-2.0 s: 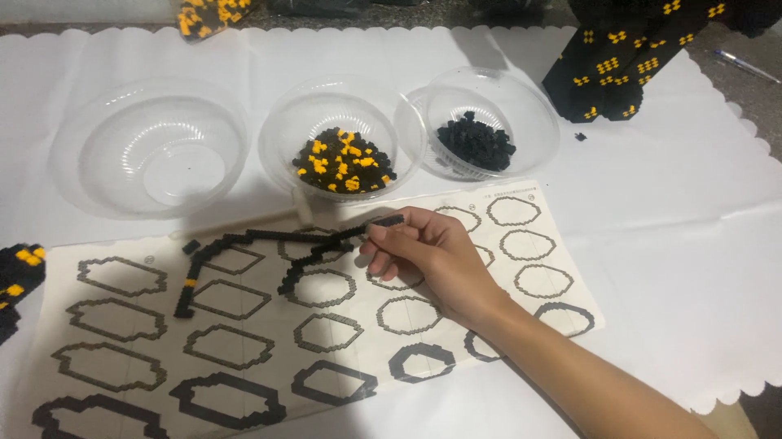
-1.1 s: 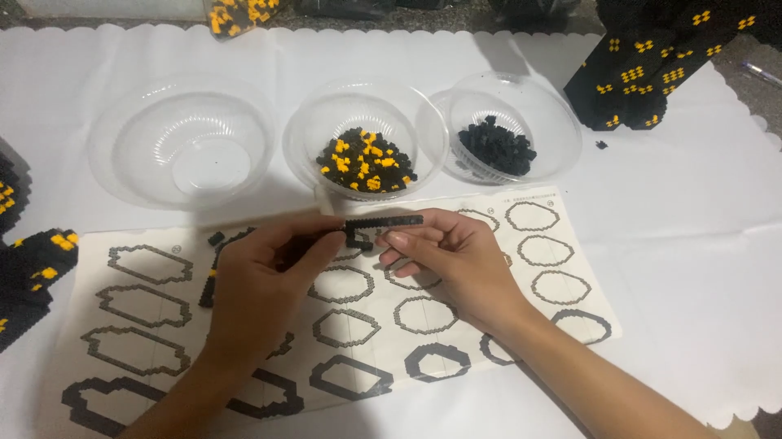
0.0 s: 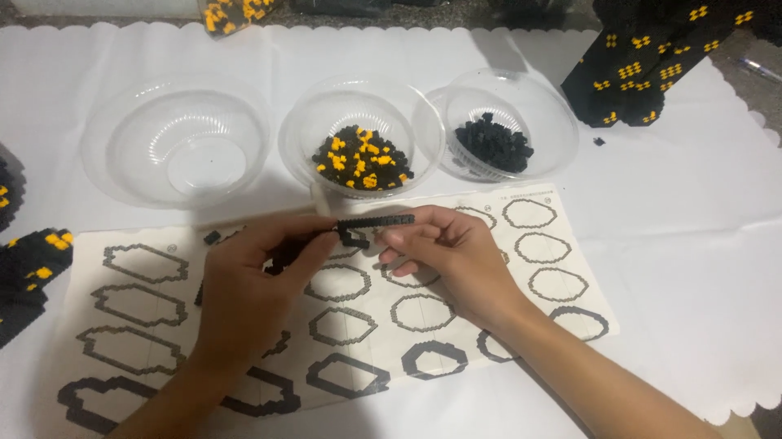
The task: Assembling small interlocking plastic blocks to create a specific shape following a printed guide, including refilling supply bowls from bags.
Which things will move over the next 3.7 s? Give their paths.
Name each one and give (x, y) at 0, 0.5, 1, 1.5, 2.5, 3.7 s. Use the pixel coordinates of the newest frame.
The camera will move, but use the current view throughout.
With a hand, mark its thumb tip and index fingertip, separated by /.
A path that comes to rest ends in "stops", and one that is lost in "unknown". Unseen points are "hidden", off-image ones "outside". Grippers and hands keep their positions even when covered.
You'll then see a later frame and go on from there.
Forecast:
right hand: (391, 237)/(388, 240) (401, 226)/(389, 231) (403, 227)/(394, 236) (392, 238)/(386, 242) (393, 234)/(385, 245) (460, 197)/(446, 186)

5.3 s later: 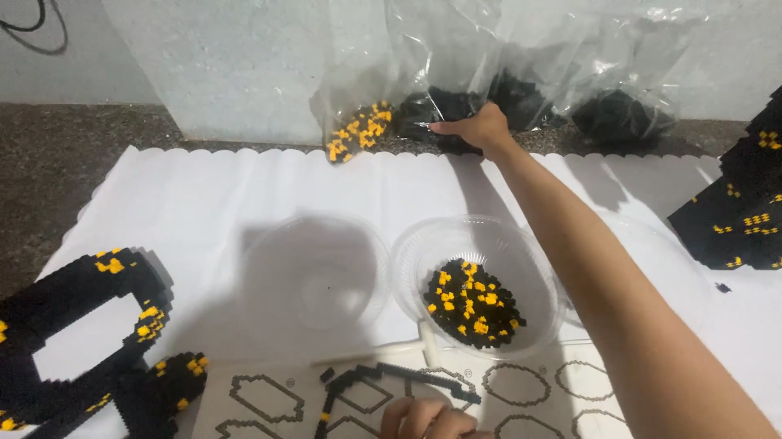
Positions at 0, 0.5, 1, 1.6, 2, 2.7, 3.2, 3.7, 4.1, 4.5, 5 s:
clear plastic bag of black blocks: (442, 98) (496, 99) (440, 224) (439, 190) (452, 213) (406, 232) (430, 185) (396, 210) (404, 218) (402, 216) (398, 211)
left hand: (462, 433)/(470, 438) outside/(454, 412) (256, 245)/(228, 191) (283, 165)/(268, 133) (334, 185)/(341, 169) (347, 172)/(348, 167) (283, 192)/(278, 195) (253, 239)/(255, 239) (276, 265)/(261, 241) (330, 298)/(307, 266) (312, 292)/(276, 269)
right hand: (433, 127)/(458, 120) (494, 146)/(519, 110) (460, 269)/(464, 218) (478, 250)/(482, 187) (522, 217)/(506, 183) (441, 257)/(428, 233) (454, 201)/(512, 166) (430, 199)/(465, 145) (442, 191)/(476, 157) (455, 186)/(488, 154) (469, 170)/(501, 140)

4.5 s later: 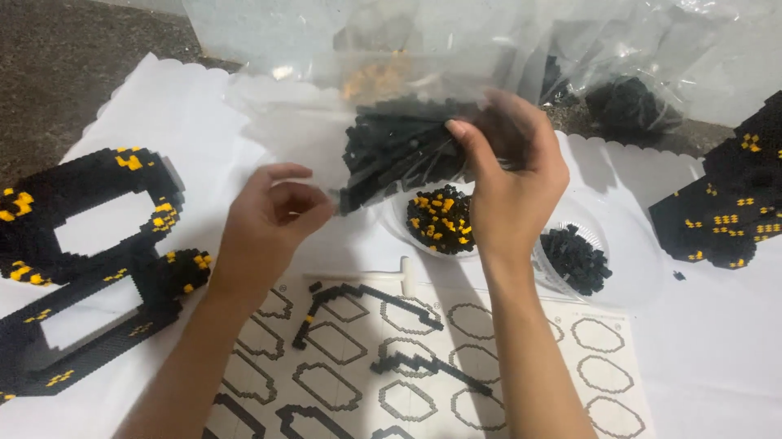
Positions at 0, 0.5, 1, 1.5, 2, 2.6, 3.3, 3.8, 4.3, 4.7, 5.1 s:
clear plastic bag of black blocks: (403, 132) (403, 128) (398, 135) (403, 132) (398, 135) (396, 137) (387, 140) (391, 141) (397, 139) (414, 133) (413, 133)
left hand: (330, 209)/(314, 179) (316, 200)/(287, 175) (342, 228)/(325, 171) (320, 207)/(307, 146) (329, 223)/(306, 140) (331, 214)/(281, 122) (345, 225)/(291, 128) (326, 222)/(300, 133) (325, 223)/(299, 135) (307, 207)/(276, 121) (321, 216)/(281, 120)
right hand: (454, 122)/(488, 96) (468, 109)/(500, 84) (453, 119)/(478, 98) (466, 116)/(488, 103) (458, 121)/(478, 105) (457, 123)/(477, 106) (447, 125)/(463, 115) (449, 125)/(468, 113) (457, 123)/(476, 113) (478, 118)/(494, 110) (477, 121)/(493, 112)

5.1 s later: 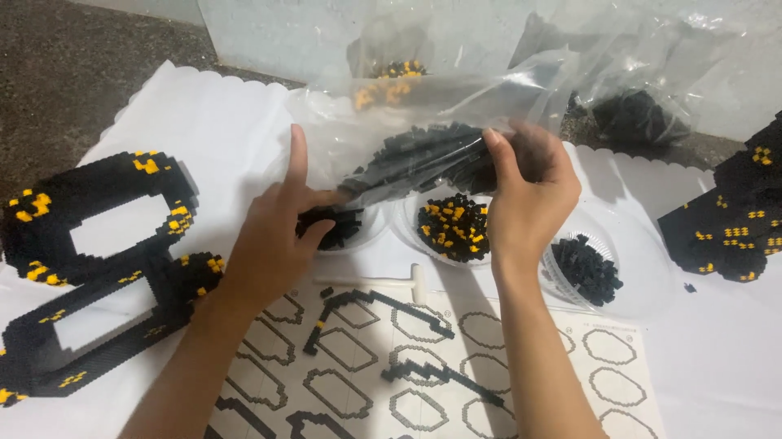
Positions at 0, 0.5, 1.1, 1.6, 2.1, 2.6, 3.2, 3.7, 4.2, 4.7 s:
left hand: (334, 225)/(299, 129) (333, 225)/(308, 139) (336, 225)/(320, 147) (326, 212)/(311, 142) (347, 227)/(322, 146) (340, 225)/(314, 140) (334, 220)/(316, 144) (328, 216)/(335, 156) (338, 222)/(342, 159) (338, 226)/(327, 152)

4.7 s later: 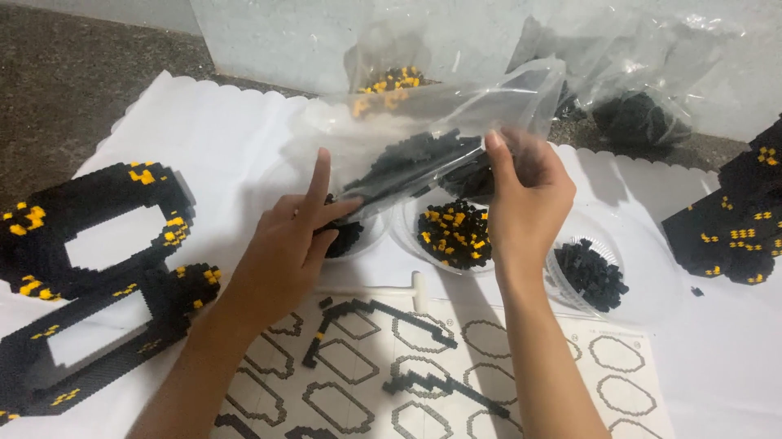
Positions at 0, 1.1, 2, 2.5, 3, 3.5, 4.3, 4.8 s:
clear plastic bag of black blocks: (428, 149) (428, 145) (429, 147) (440, 141) (437, 129) (432, 132) (424, 145) (425, 142)
left hand: (336, 234)/(324, 159) (325, 227)/(307, 143) (310, 229)/(312, 165) (352, 125)/(353, 122) (349, 85)/(361, 64) (386, 189)/(325, 93) (333, 200)/(323, 170) (356, 185)/(319, 153)
right hand: (492, 136)/(496, 135) (495, 137)/(493, 130) (508, 139)/(489, 162) (512, 142)/(492, 143) (508, 148)/(482, 150) (502, 138)/(481, 120) (490, 144)/(473, 140) (491, 144)/(472, 142)

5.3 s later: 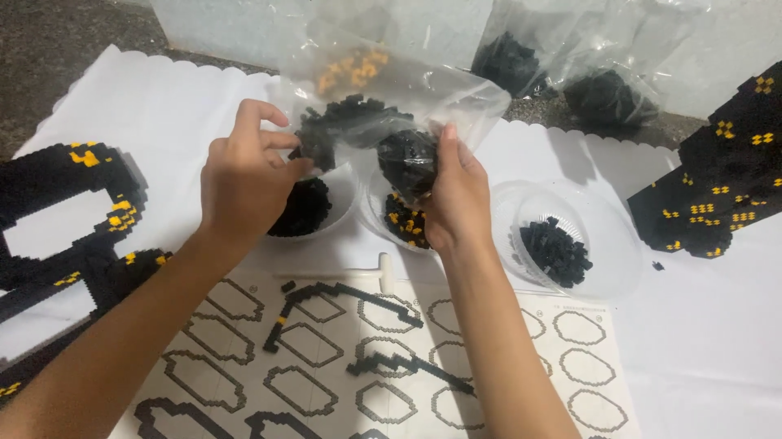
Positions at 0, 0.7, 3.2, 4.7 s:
clear plastic bag of black blocks: (381, 119) (399, 126) (434, 68) (434, 68)
left hand: (301, 165)/(277, 127) (252, 176)/(262, 187) outside (425, 327)/(423, 315)
right hand: (444, 119)/(426, 127) (471, 124)/(447, 133) (510, 122)/(490, 121) (456, 348)/(446, 323)

